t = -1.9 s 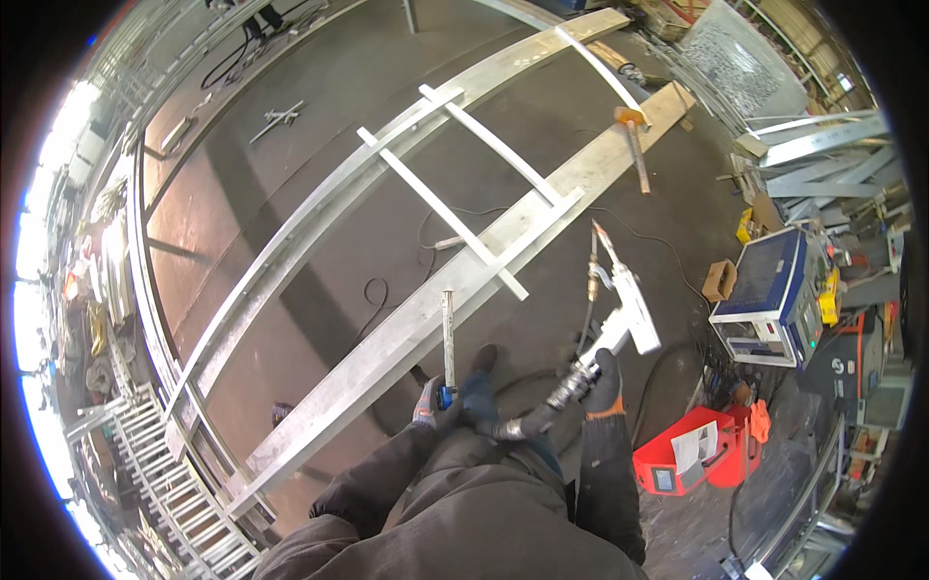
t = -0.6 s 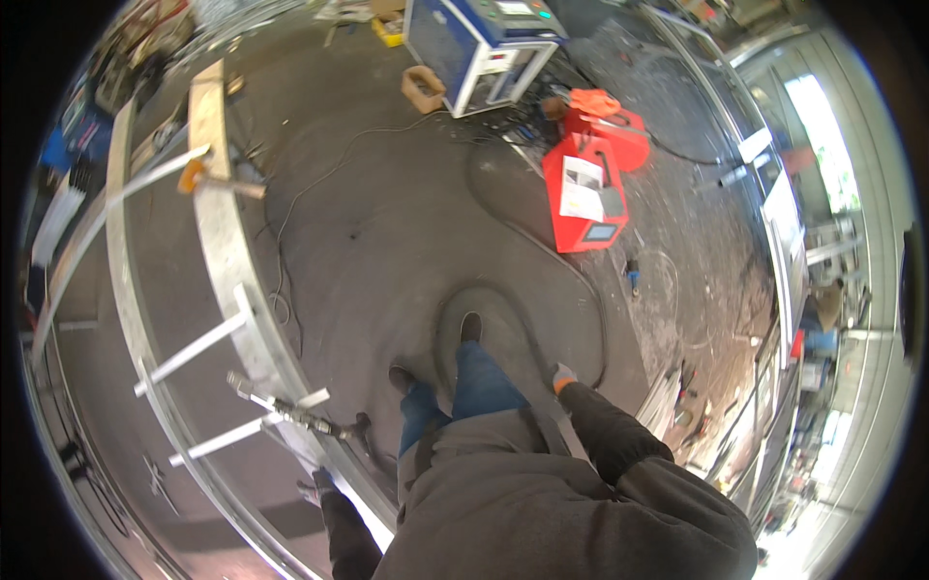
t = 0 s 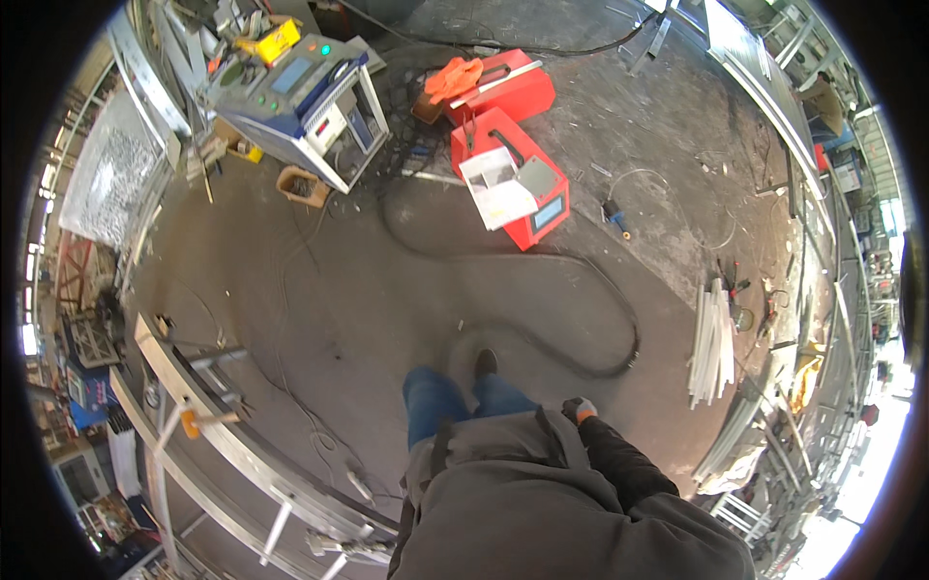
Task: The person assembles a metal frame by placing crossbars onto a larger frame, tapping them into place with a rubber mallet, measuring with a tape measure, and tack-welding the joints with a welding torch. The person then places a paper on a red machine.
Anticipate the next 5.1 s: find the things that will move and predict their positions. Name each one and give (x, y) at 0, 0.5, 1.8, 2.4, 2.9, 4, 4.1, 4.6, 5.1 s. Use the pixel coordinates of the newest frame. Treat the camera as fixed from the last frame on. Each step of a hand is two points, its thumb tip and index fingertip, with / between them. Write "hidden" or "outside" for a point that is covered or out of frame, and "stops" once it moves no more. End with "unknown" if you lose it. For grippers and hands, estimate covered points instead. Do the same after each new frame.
thick black welding cable: (588, 370) (588, 370) (588, 370) (588, 370) (484, 330) (411, 422) stops
left hand: (392, 471)/(398, 476) (366, 264)/(369, 271) (464, 136)/(484, 144) (445, 143)/(443, 159) (423, 189)/(434, 183) (406, 188)/(410, 192) (403, 190)/(408, 193) (314, 234)/(314, 232) (279, 243)/(277, 242)
right hand: (561, 403)/(560, 407) (543, 350)/(538, 354) (516, 145)/(511, 165) (525, 186)/(530, 188) (466, 344)/(463, 348) (260, 274)/(256, 276) (270, 295)/(271, 292) (365, 448)/(363, 445) (398, 401)/(389, 388)

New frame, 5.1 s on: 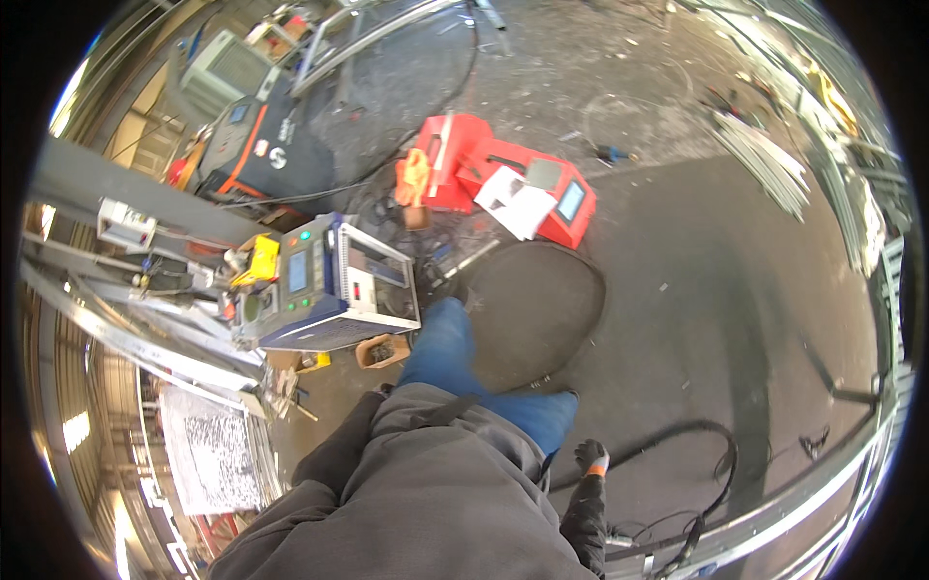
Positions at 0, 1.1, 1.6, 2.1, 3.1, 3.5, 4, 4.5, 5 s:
white welding torch: outside outside outside outside outside outside outside outside (810, 544)
blue tape measure: hidden hidden hidden hidden (712, 571) (712, 571) (686, 550) outside (860, 387)
left hand: (397, 396)/(396, 397) (368, 333)/(368, 339) (373, 292)/(372, 297) (450, 213)/(452, 219) unknown
right hand: (596, 439)/(580, 437) (517, 390)/(515, 391) (514, 378)/(505, 375) (438, 391)/(436, 392) (669, 515)/(663, 514) (615, 572)/(614, 559) (607, 577)/(602, 570) (655, 579)/(638, 579) (808, 518)/(798, 523)

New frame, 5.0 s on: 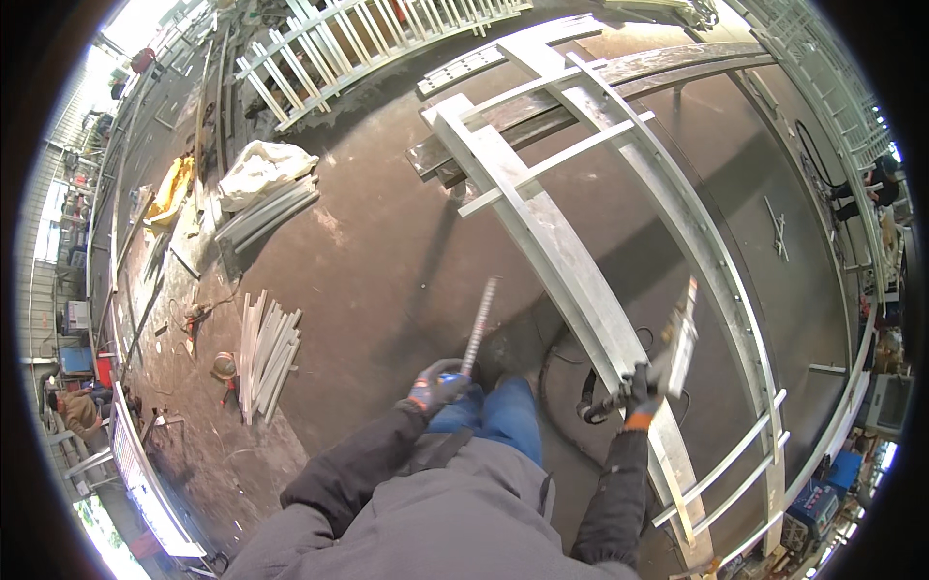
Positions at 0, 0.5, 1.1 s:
white welding torch: (676, 355) (598, 243) (595, 239)
blue tape measure: (456, 380) (419, 270) (508, 152)
left hand: (470, 382)/(468, 369) (433, 266)/(426, 253) (512, 159)/(517, 144)
right hand: (638, 366)/(641, 365) (582, 264)/(602, 270) (464, 247)/(468, 255)

